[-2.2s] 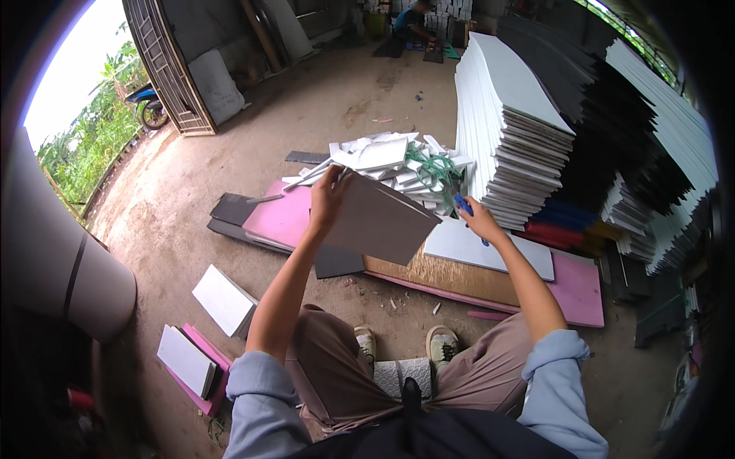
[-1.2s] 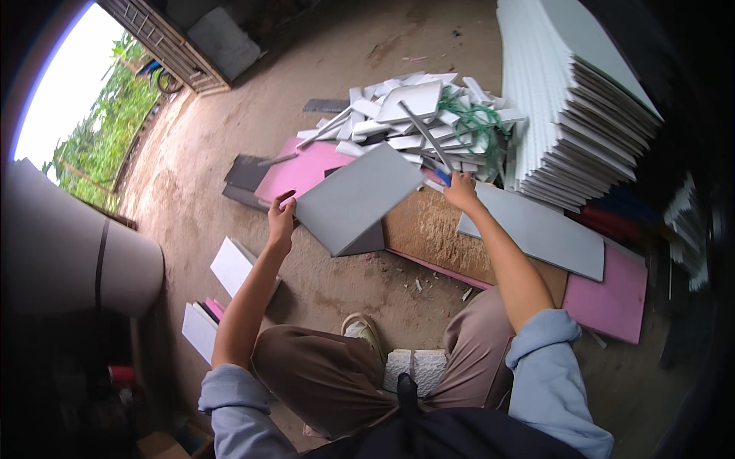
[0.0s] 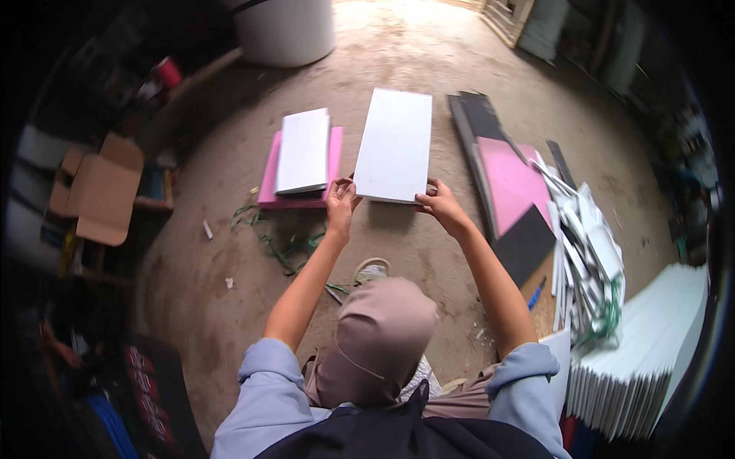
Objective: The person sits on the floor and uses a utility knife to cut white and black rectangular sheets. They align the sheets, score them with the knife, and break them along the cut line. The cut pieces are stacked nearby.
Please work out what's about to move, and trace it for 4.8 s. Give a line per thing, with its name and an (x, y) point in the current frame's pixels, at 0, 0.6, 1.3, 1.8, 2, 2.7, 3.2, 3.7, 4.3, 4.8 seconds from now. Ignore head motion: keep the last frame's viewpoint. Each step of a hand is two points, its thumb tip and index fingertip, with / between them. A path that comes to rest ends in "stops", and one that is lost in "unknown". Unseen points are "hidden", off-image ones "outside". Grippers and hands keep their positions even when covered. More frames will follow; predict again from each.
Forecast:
white rectangular foam sheet: (394, 146) (298, 151) (294, 147) stops
white rectangular foam sheet: (558, 365) (558, 365) (558, 365) (558, 365) (558, 365) (552, 379) (550, 363) (529, 318) (528, 321) (536, 354)
black rectangular sheet: (524, 243) (524, 243) (524, 243) (524, 243) (524, 243) (524, 243) (524, 243) (524, 243) (539, 230) (529, 297)
blue utility knife: (536, 294) (536, 294) (536, 294) (536, 294) (536, 294) (553, 388) (562, 395) (540, 324) (544, 328) (547, 361)
left hand: (355, 185)/(351, 182) (296, 181)/(276, 170) (367, 149)/(365, 148) (508, 270)/(511, 265) (501, 275)/(503, 272) (537, 343)/(546, 328) (538, 310)/(532, 309) (481, 250)/(467, 227) (513, 188)/(509, 178) (517, 247)/(516, 237)
right hand: (417, 194)/(423, 182) (314, 188)/(325, 171) (416, 177)/(407, 172) (557, 321)/(556, 318) (524, 307)/(531, 305) (541, 389)/(540, 392) (548, 403)/(551, 403) (523, 323)/(533, 331) (531, 330)/(535, 335) (533, 367)/(545, 371)

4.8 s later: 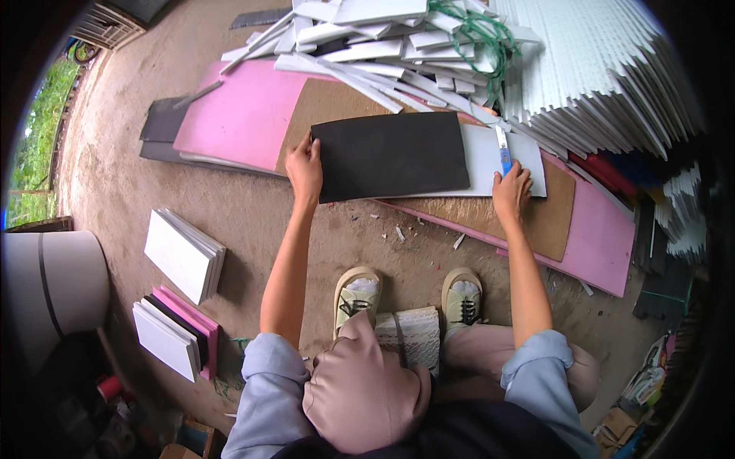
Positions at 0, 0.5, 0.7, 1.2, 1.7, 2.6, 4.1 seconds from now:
white rectangular foam sheet: (488, 161) (476, 151) stops
black rectangular sheet: (390, 155) (392, 153) (395, 154) (394, 155) (394, 157) (397, 158) (355, 160)
blue utility knife: (505, 157) (495, 169) stops
left hand: (314, 141)/(302, 132) (325, 170)/(320, 155) (327, 168)/(323, 152) (328, 172)/(322, 154) (327, 174)/(321, 155) (333, 201)/(332, 165) (424, 157)/(416, 127)
right hand: (502, 175)/(518, 163) (471, 160)/(479, 151) (475, 163)/(484, 152) (474, 169)/(482, 159) (472, 170)/(480, 159) (464, 172)/(470, 162) (431, 171)/(447, 163)

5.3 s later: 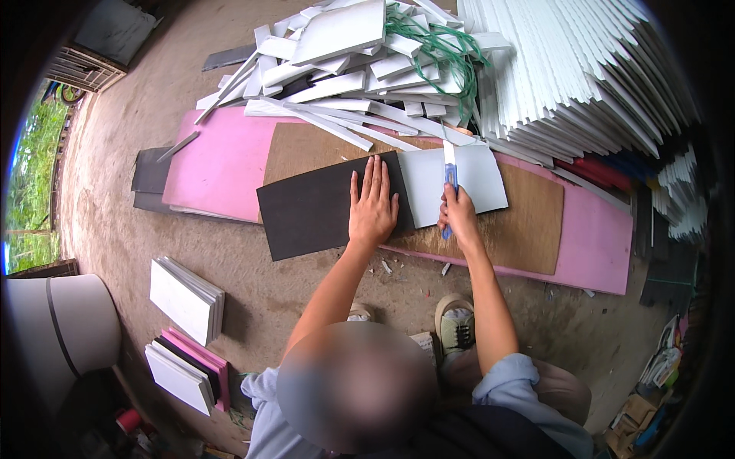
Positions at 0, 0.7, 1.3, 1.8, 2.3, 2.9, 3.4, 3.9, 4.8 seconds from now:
white rectangular foam sheet: (442, 180) (442, 180) (442, 180) (442, 180) (442, 180) (442, 180) (442, 180) (442, 180) (436, 194)
blue utility knife: (450, 184) (400, 172) (412, 202) (423, 229) (411, 186) (407, 174) (403, 164) (425, 228) (442, 184)
right hand: (446, 183)/(443, 200) (401, 177)/(409, 175) (414, 227)/(420, 220) (423, 229)/(431, 231) (397, 170)/(406, 170) (422, 262)/(431, 254) (400, 171)/(407, 173) (408, 198)/(413, 195) (437, 180)/(449, 173)

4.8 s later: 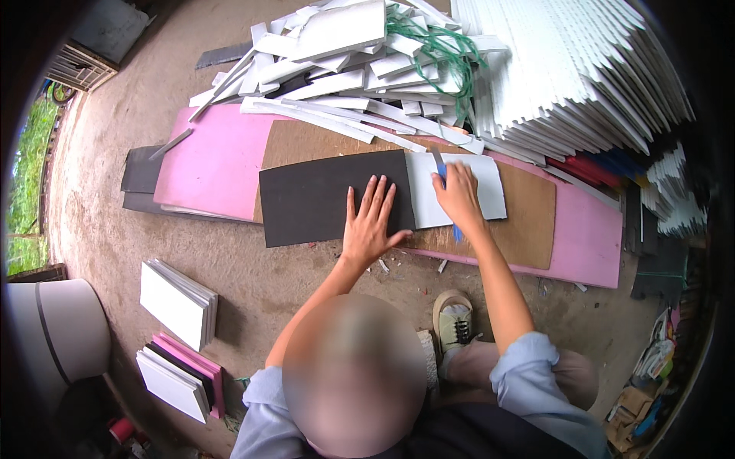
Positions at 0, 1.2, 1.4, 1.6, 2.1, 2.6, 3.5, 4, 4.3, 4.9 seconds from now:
white rectangular foam sheet: (434, 190) (482, 207) (462, 234) (428, 239) (407, 228) (391, 225) (388, 221) (383, 220) stops
black rectangular sheet: (335, 197) (290, 158) stops
blue utility knife: (444, 179) (557, 138) (563, 161) (515, 168) (469, 215) (461, 230) (444, 226) (441, 221) (441, 229) (440, 263)
left hand: (407, 228)/(394, 186) (397, 159)/(404, 139) (435, 178)/(428, 151) (400, 195)/(395, 178) (395, 207)/(400, 193) (422, 198)/(421, 186) (409, 196)/(418, 184) (409, 195)/(412, 187) (409, 205)/(416, 192) (409, 208)/(415, 193)
right hand: (435, 176)/(446, 170) (535, 156)/(547, 126) (539, 175)/(560, 144) (503, 184)/(526, 157) (458, 220)/(469, 197) (454, 228)/(465, 217) (439, 224)/(448, 208) (443, 224)/(449, 214) (442, 233)/(448, 223) (428, 218)/(426, 214)

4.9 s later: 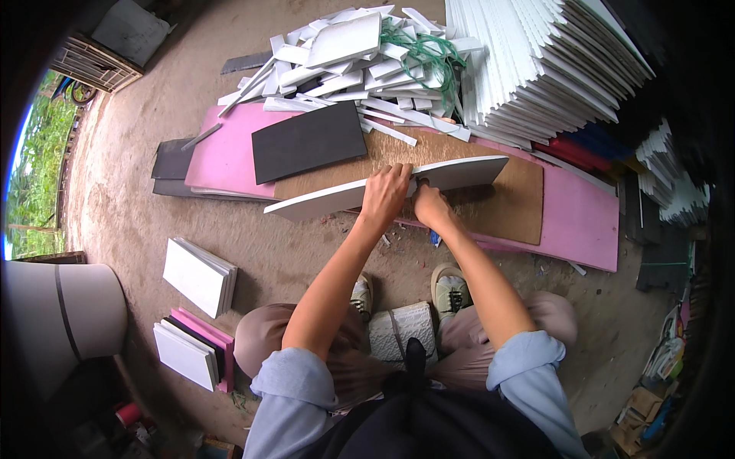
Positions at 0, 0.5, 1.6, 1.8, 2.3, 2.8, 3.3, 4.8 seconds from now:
blue utility knife: (434, 233) (435, 242) (441, 247) (431, 204) (440, 203) (432, 192) (428, 191) (423, 259)
right hand: (421, 193)/(422, 191) (421, 201)/(425, 194) (426, 208)/(430, 206) (433, 205)/(438, 203) (439, 200)/(445, 199) (428, 196)/(436, 194) (425, 197)/(433, 193) (410, 218)/(416, 213)

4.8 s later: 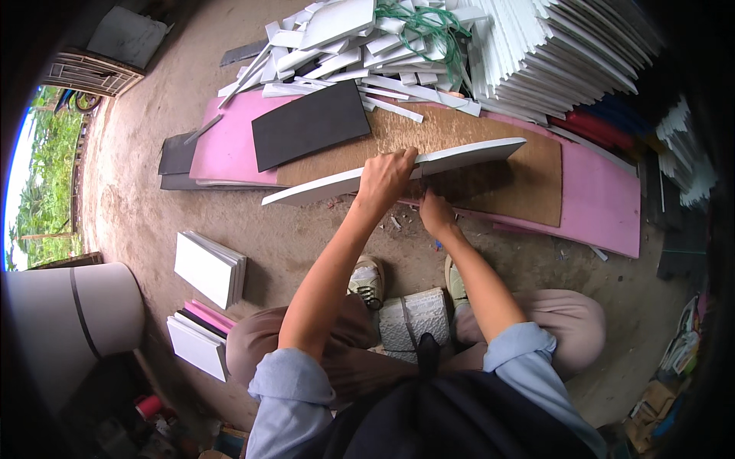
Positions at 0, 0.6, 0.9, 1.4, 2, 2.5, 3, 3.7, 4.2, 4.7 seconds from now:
white rectangular foam sheet: (385, 174) (343, 119) (332, 18) (358, 66) (402, 106) (389, 109) (319, 144) (338, 134) stops
black rectangular sheet: (311, 125) (311, 125) (311, 125) (311, 125) (318, 123) (286, 124) (263, 179) (305, 158) stops
blue utility knife: (436, 241) (520, 119) (514, 114) (431, 77) (453, 82) (440, 87) (356, 125) (377, 122) (383, 125) (383, 125)
left hand: (412, 164)/(408, 156) (334, 59)/(313, 43) (235, 89)/(233, 87) (356, 158)/(349, 143) (305, 144)/(313, 153) (276, 141)/(273, 157) (231, 194)/(228, 199) (279, 168)/(266, 166) (288, 174)/(276, 167) (289, 176)/(276, 172)
right hand: (422, 198)/(429, 193) (512, 104)/(513, 105) (502, 73)/(494, 83) (395, 85)/(405, 68) (435, 102)/(444, 94) (428, 104)/(435, 95) (348, 141)/(355, 135) (363, 134)/(369, 120) (349, 144)/(350, 137) (349, 144)/(349, 137)

